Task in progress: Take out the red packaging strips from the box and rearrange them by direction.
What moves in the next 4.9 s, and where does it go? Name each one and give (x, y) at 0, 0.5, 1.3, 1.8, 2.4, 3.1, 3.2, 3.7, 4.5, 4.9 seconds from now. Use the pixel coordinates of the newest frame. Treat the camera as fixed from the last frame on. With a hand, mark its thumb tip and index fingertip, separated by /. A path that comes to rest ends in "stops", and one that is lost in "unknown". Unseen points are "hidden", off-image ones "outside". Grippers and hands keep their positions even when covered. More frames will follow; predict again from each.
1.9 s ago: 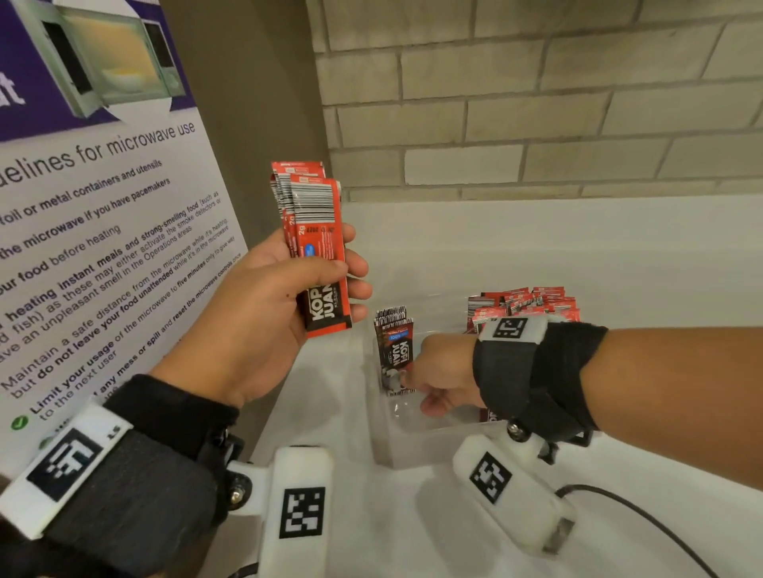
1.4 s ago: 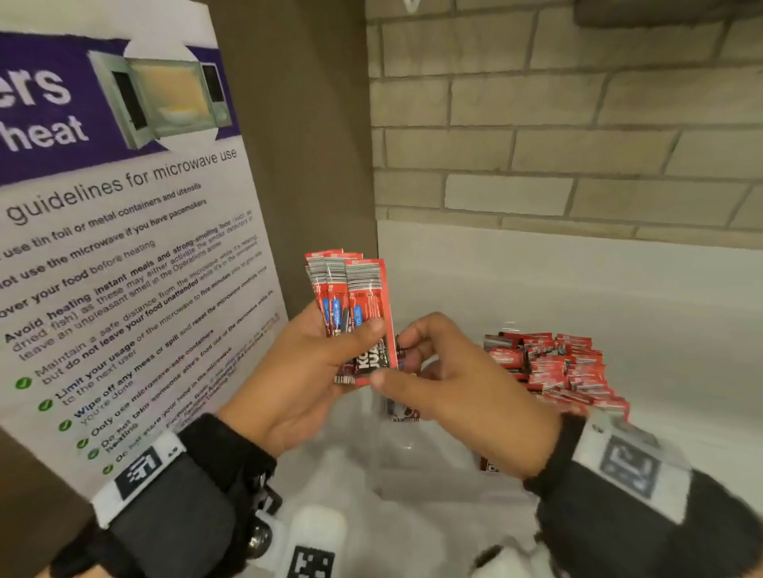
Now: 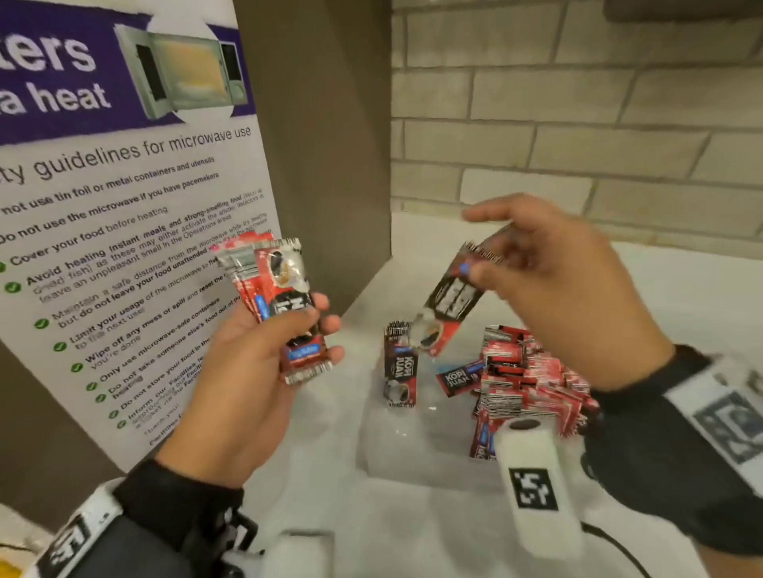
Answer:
bunch of red coffee sachets: (265, 300) (295, 326) (344, 334) (329, 343) (343, 314) (340, 278) (342, 284) (335, 352) (361, 340) (343, 334)
red and black coffee sachet: (453, 299) (405, 377) (402, 381) (399, 380) (395, 387) (395, 387) hidden hidden hidden hidden
red and black coffee sachet: (293, 312) (309, 344) (353, 347) (346, 356) (374, 336) (391, 332) (391, 351) (400, 388) (397, 373) (397, 379)
red and black coffee sachet: hidden hidden hidden hidden hidden (355, 271) (355, 278) (340, 353) (366, 340) (347, 335)
left hand: (315, 310)/(316, 284) (333, 335)/(337, 313) (377, 369)/(372, 336) (364, 347)/(361, 334) (379, 344)/(388, 311) (375, 299)/(367, 286) (374, 306)/(363, 293) (377, 376)/(362, 362) (392, 358)/(389, 338) (378, 339)/(369, 352)
right hand: (465, 262)/(453, 224) (424, 349)/(403, 349) (410, 372)/(422, 335) (421, 360)/(418, 339) (399, 294)/(402, 240) (388, 348)/(398, 340) (392, 362)/(394, 348) (399, 399)/(417, 365) (397, 385)/(405, 374) (396, 394)/(406, 377)

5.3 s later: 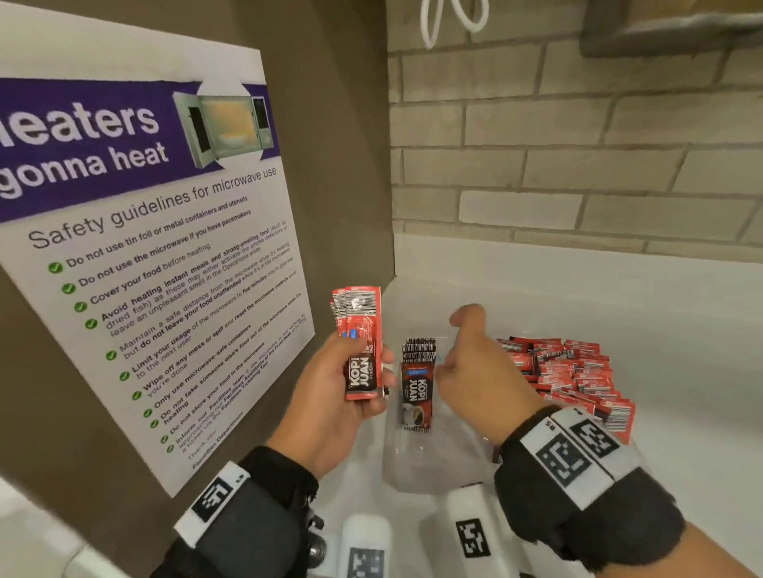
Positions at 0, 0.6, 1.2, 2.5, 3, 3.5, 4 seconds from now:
bunch of red coffee sachets: (359, 342) (353, 309) (355, 318) (367, 387) (358, 359) (370, 325) (342, 320)
red and black coffee sachet: (362, 343) (403, 298) (412, 326) (418, 395) (416, 393) (412, 403) hidden
red and black coffee sachet: hidden (356, 308) (355, 317) (367, 388) (358, 359) (380, 321) (369, 328)
left hand: (365, 337)/(383, 331) (375, 294)/(389, 288) (397, 334)/(390, 322) (408, 411)/(392, 399) (362, 366)/(380, 347) (382, 328)/(393, 313) (362, 319)/(371, 295)
right hand: (437, 358)/(442, 314) (433, 332)/(445, 333) (432, 304)/(425, 279) (409, 415)/(433, 390) (409, 414)/(439, 376) (386, 353)/(401, 343) (378, 363)/(386, 325)

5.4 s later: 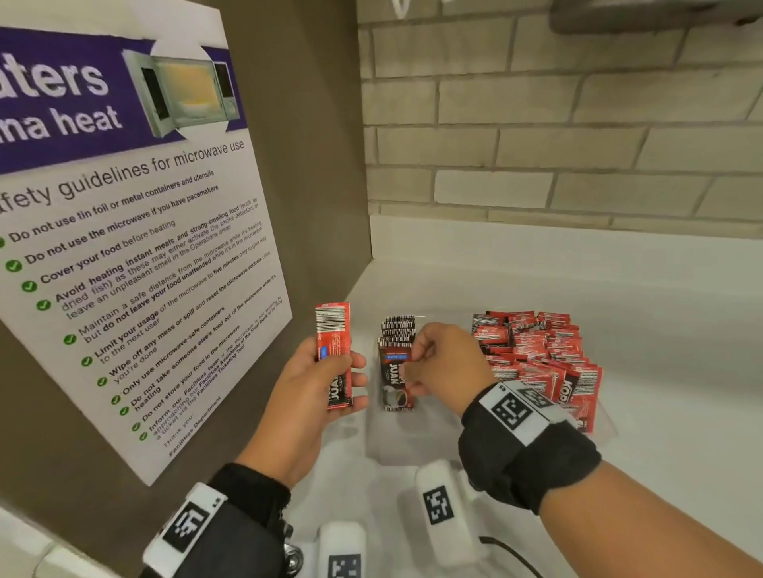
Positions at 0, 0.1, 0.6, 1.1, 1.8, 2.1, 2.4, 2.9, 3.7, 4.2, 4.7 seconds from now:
red and black coffee sachet: (335, 355) (336, 355) (329, 346) (362, 350) (406, 386) (399, 382) stops
left hand: (351, 355)/(356, 340) (352, 357)/(358, 340) (333, 341)/(346, 328) (383, 354)/(387, 342) (395, 388)/(366, 322) (401, 398)/(383, 326) (395, 392)/(382, 329) (401, 399)/(384, 327) (396, 391)/(364, 321) (384, 352)/(402, 316) (486, 400)/(485, 344)
right hand: (405, 370)/(414, 360) (402, 379)/(417, 361) (402, 346)/(413, 328) (384, 311)/(364, 290) (407, 397)/(406, 381) (403, 382)/(414, 382) (384, 406)/(391, 382) (390, 401)/(403, 373) (400, 408)/(409, 385) (480, 301)/(476, 283) (542, 420)/(538, 359)

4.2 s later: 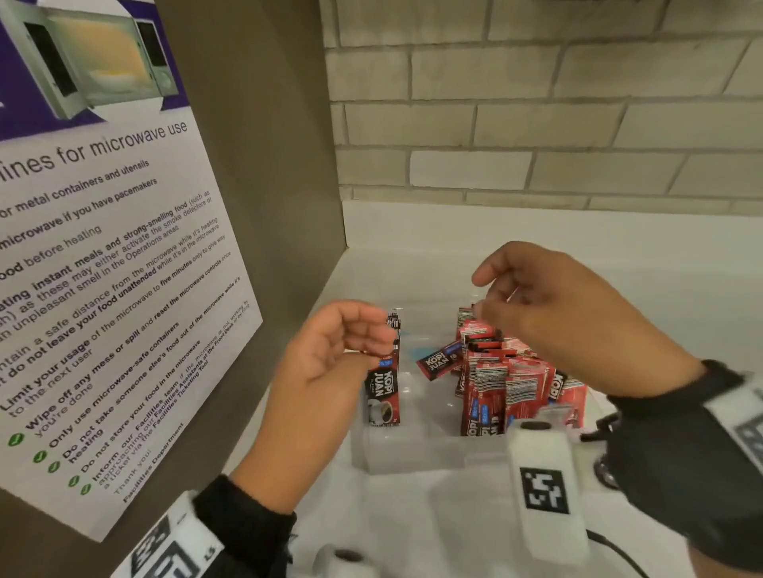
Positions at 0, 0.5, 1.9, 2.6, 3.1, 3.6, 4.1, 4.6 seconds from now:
fanned bunch of red coffee sachets: (507, 398) (507, 398) (521, 401) (631, 367) (623, 364) (624, 373) (589, 378) (426, 348)
left hand: (367, 362)/(386, 322) (477, 403)/(475, 342) (478, 410)/(481, 350) (490, 410)/(472, 330) (476, 407)/(450, 327) (494, 405)/(463, 306) (518, 351)/(542, 325) (451, 367)/(460, 330)
right hand: (470, 301)/(466, 282) (538, 423)/(533, 360) (522, 403)/(512, 396) (623, 333)/(633, 335) (613, 328)/(625, 330) (611, 332)/(626, 332) (578, 331)/(590, 328) (421, 294)/(416, 256)

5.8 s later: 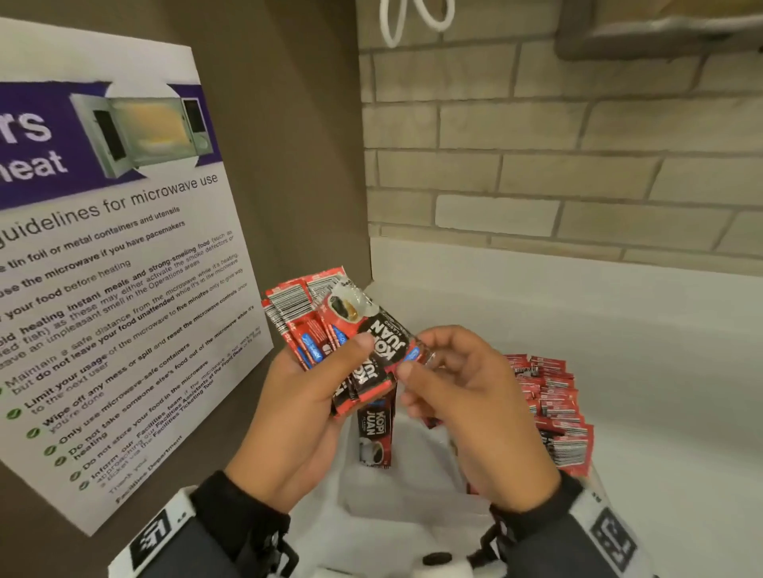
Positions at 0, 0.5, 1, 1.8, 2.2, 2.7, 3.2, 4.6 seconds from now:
fanned bunch of red coffee sachets: (324, 340) (305, 377) (275, 391) (314, 389) (306, 385) (280, 376) (306, 400) (300, 416)
red and black coffee sachet: (374, 330) (411, 346) (375, 433) (371, 452) (371, 452) (371, 452) (371, 452) hidden
red and black coffee sachet: hidden (321, 377) (294, 388) (340, 382) (365, 365) (344, 381) (375, 376) (377, 432)
left hand: (367, 342)/(371, 314) (355, 393)/(346, 361) (301, 383)/(311, 363) (338, 389)/(354, 372) (332, 392)/(340, 363) (284, 351)/(321, 337) (349, 417)/(344, 376) (330, 416)/(330, 384)
right hand: (398, 367)/(405, 347) (446, 334)/(456, 315) (382, 406)/(380, 398) (329, 424)/(355, 392) (356, 399)/(375, 397) (357, 422)/(365, 410) (398, 367)/(409, 324) (384, 409)/(403, 389)

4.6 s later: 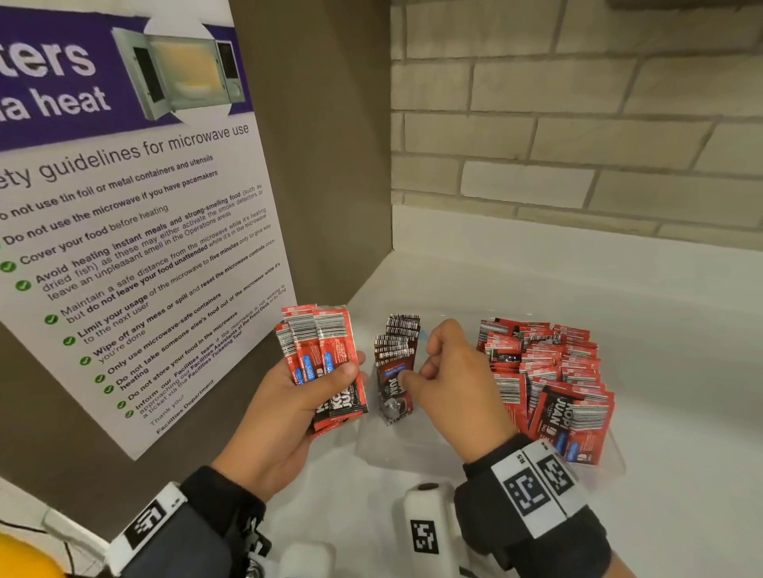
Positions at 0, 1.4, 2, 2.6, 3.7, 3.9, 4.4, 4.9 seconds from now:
fanned bunch of red coffee sachets: (324, 367) (326, 335) (304, 336) (302, 369) (317, 350) (317, 349) (317, 333) (303, 333)
red and black coffee sachet: (341, 364) (368, 332) (409, 321) (394, 395) stops
red and black coffee sachet: hidden hidden hidden hidden (336, 349) (339, 348) (355, 319) (374, 317)
left hand: (353, 368)/(353, 340) (356, 317)/(369, 309) (347, 334)/(342, 315) (329, 343)/(336, 348) (332, 326)/(344, 315) (335, 327)/(346, 311) (336, 311)/(353, 302) (339, 317)/(348, 301)
right hand: (405, 368)/(425, 349) (373, 367)/(370, 348) (441, 308)/(437, 269) (404, 387)/(414, 385) (400, 364)/(439, 360) (377, 361)/(410, 359) (379, 367)/(370, 357) (415, 325)/(411, 305)

